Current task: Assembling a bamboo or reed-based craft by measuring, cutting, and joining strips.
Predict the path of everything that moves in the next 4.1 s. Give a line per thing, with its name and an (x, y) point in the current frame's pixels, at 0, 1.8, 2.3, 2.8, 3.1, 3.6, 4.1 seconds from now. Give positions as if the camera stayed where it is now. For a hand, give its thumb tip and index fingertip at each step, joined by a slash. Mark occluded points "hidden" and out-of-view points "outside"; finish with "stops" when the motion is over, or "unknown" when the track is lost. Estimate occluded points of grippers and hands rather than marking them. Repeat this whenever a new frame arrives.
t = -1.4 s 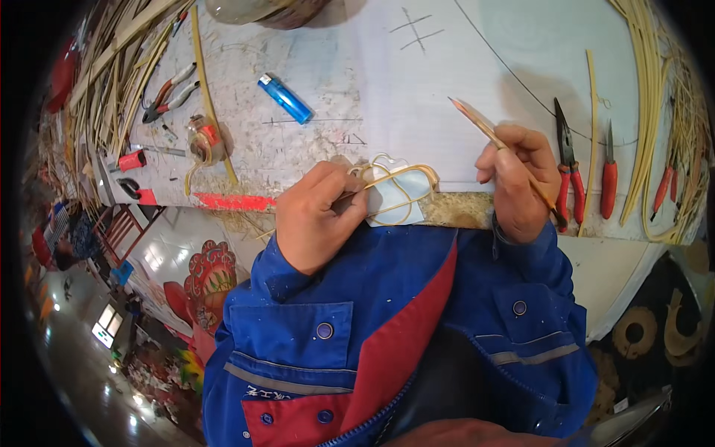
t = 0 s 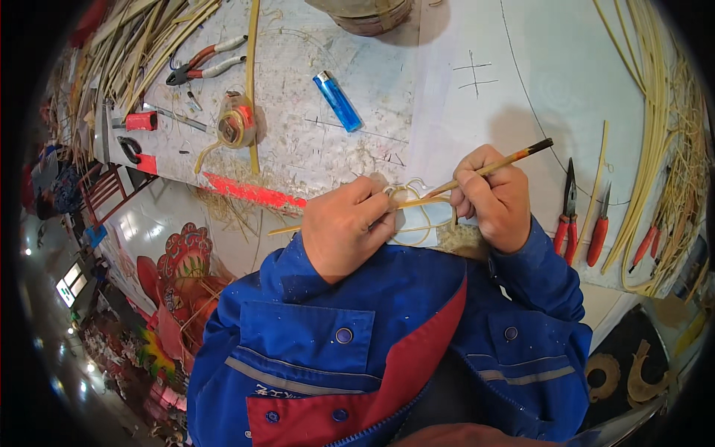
wooden pencil with black end: (489, 169) hidden (490, 174) (492, 175) (497, 173) (485, 180) (483, 182)

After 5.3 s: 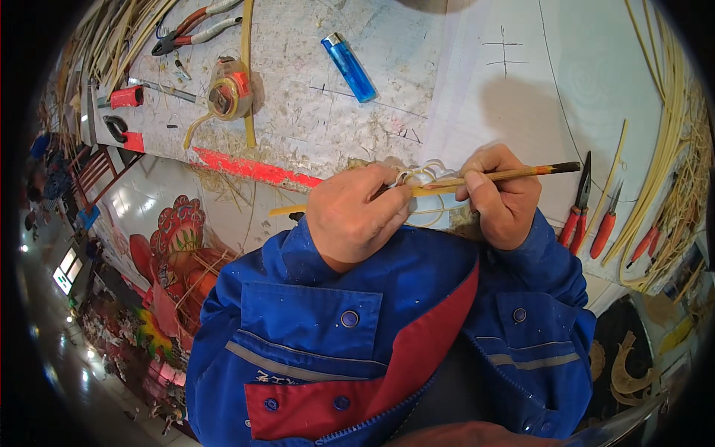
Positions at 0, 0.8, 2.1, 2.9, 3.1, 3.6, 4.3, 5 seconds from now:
wooden pencil with black end: (505, 174) (519, 164) (586, 206) (507, 239) (500, 252) (494, 241) stops
bamboo strip with hooked end: (414, 191) hidden (324, 195) (394, 211) (385, 208) stops
right hand: (472, 176)/(467, 182) (498, 159)/(486, 159) (584, 189)/(573, 177) (475, 228)/(475, 206) (477, 230)/(471, 205) (454, 224)/(451, 221) stops

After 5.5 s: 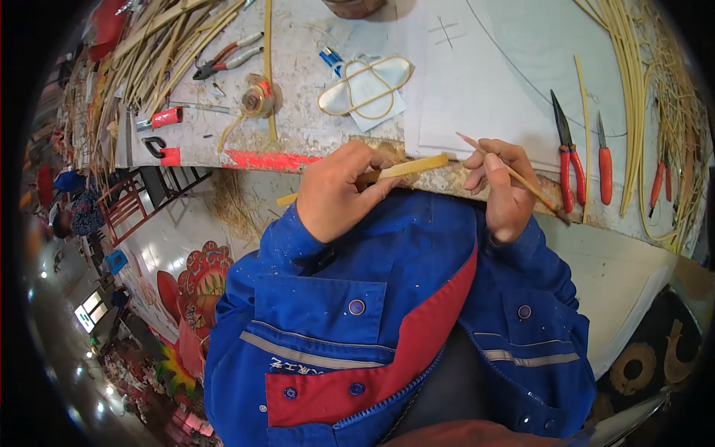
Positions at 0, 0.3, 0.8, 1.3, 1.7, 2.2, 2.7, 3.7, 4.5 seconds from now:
wooden pencil with black end: (513, 174) (506, 170) (472, 104) stops
bamboo strip with hooked end: (388, 173) (392, 156) (407, 124) (426, 125) (427, 127) (427, 132) (424, 135) (417, 142) (421, 147)
red-handled knife: (604, 160) (604, 160) (603, 143) (485, 164) (450, 159) (451, 163) stops
left hand: (396, 183)/(383, 168) (398, 168)/(393, 156) (398, 141)/(408, 137) (421, 140)/(424, 149) (427, 147)/(423, 154) (429, 150)/(423, 156) (430, 153)/(422, 160) (434, 153)/(418, 164) (432, 163)/(421, 160)
right hand: (488, 159)/(481, 146) (497, 145)/(496, 127) (592, 139)/(606, 131) (482, 171)/(484, 152) (452, 170)/(457, 143) (451, 174)/(457, 147) unknown

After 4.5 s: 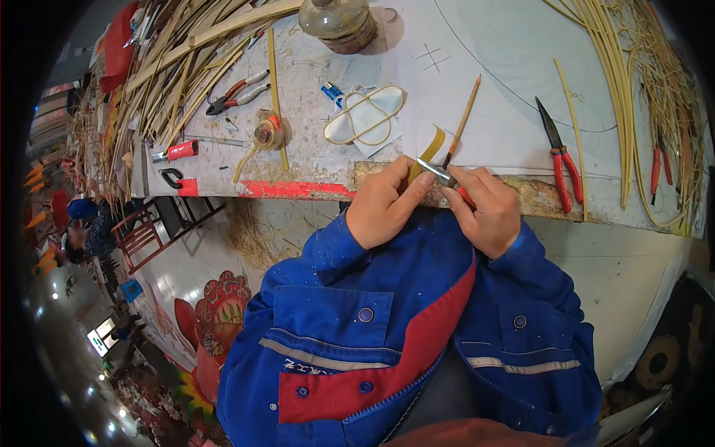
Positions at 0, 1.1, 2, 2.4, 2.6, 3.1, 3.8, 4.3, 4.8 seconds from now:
wooden pencil with black end: (463, 121) (463, 121) (463, 121) (472, 109) (487, 103) (498, 105) (490, 118) stops
bamboo strip with hooked end: (419, 165) (416, 166) (397, 156) (361, 161) (359, 166) (357, 158) (372, 157) stops
red-handled knife: (449, 181) (491, 162) (593, 143) stops
left hand: (430, 179)/(420, 177) (432, 177)/(407, 188) (380, 169)/(394, 168) (366, 162)/(364, 147) (381, 162)/(377, 146) (417, 160)/(425, 143) (454, 181)/(457, 163) (509, 303)/(513, 289) (424, 270)/(428, 257)
right hand: (452, 191)/(454, 168) (476, 168)/(485, 148) (538, 116)/(546, 96) (480, 120)/(468, 85) (496, 116)/(490, 83) (504, 122)/(508, 95) (529, 233)/(531, 223) (495, 236)/(499, 217) (517, 241)/(533, 224)

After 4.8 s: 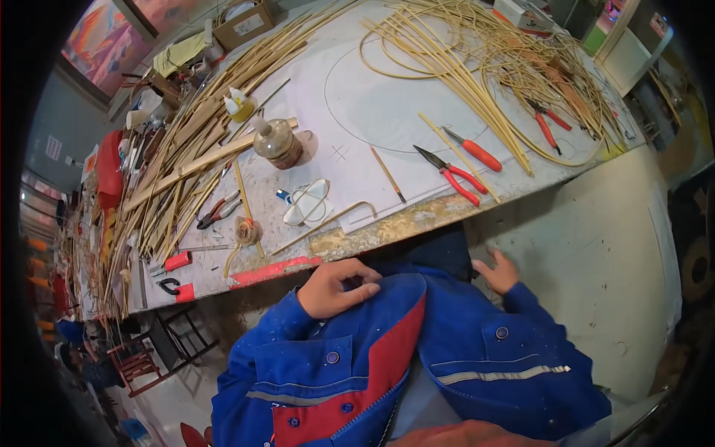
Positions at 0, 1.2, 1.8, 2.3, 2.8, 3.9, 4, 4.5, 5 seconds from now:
white tissue: hidden hidden hidden hidden hidden (125, 261) (113, 253) (136, 257) (128, 225)
clear plastic tissue pack: hidden hidden hidden hidden (131, 153) (195, 242) (206, 253) (175, 188) (142, 98)
left hand: (378, 291)/(380, 282) (193, 238)/(197, 233) (143, 192)/(143, 192) (148, 164)/(149, 164) (127, 158)/(126, 163) (168, 257)/(183, 246) (182, 265)/(199, 257) (158, 205)/(157, 207) (114, 212)/(149, 166)
right hand: (471, 267)/(483, 251) (394, 287)/(399, 280) (347, 307)/(363, 313) (313, 305)/(331, 314) (302, 340)/(318, 353) (94, 248)/(102, 247) (105, 257)/(115, 263) (135, 232)/(140, 243) (127, 227)/(142, 205)

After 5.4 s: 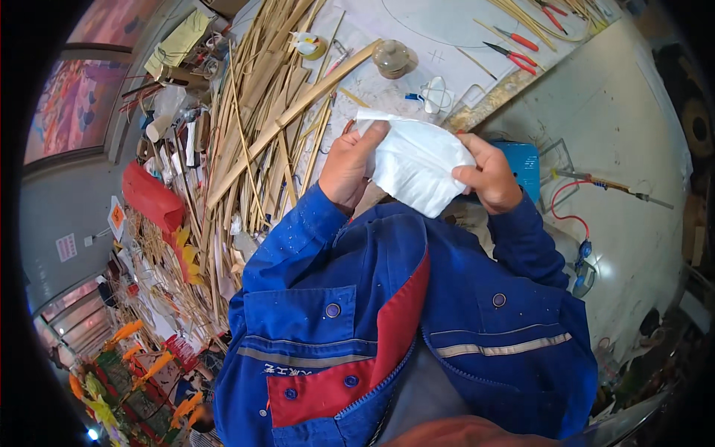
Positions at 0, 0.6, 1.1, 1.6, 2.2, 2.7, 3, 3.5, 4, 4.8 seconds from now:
white tissue: (416, 162) (454, 160) (451, 175) (597, 373) (592, 388) (588, 399) (585, 405) (605, 389) (517, 269) (560, 375)
left hand: (384, 125)/(398, 128) (419, 160)/(401, 128) (427, 195)/(437, 167) (550, 376)/(538, 354) (550, 394)/(515, 387) (522, 389)/(502, 370) (489, 418)/(487, 380) (501, 407)/(500, 367) (488, 286)/(510, 281) (446, 232)/(472, 225)
right hand: (454, 168)/(442, 141) (473, 164)/(461, 147) (475, 197)/(484, 171) (613, 340)/(562, 324) (632, 420)/(618, 408) (607, 432)/(637, 400) (603, 388)/(594, 379) (583, 422)/(579, 365) (529, 302)/(534, 262) (561, 398)/(573, 383)

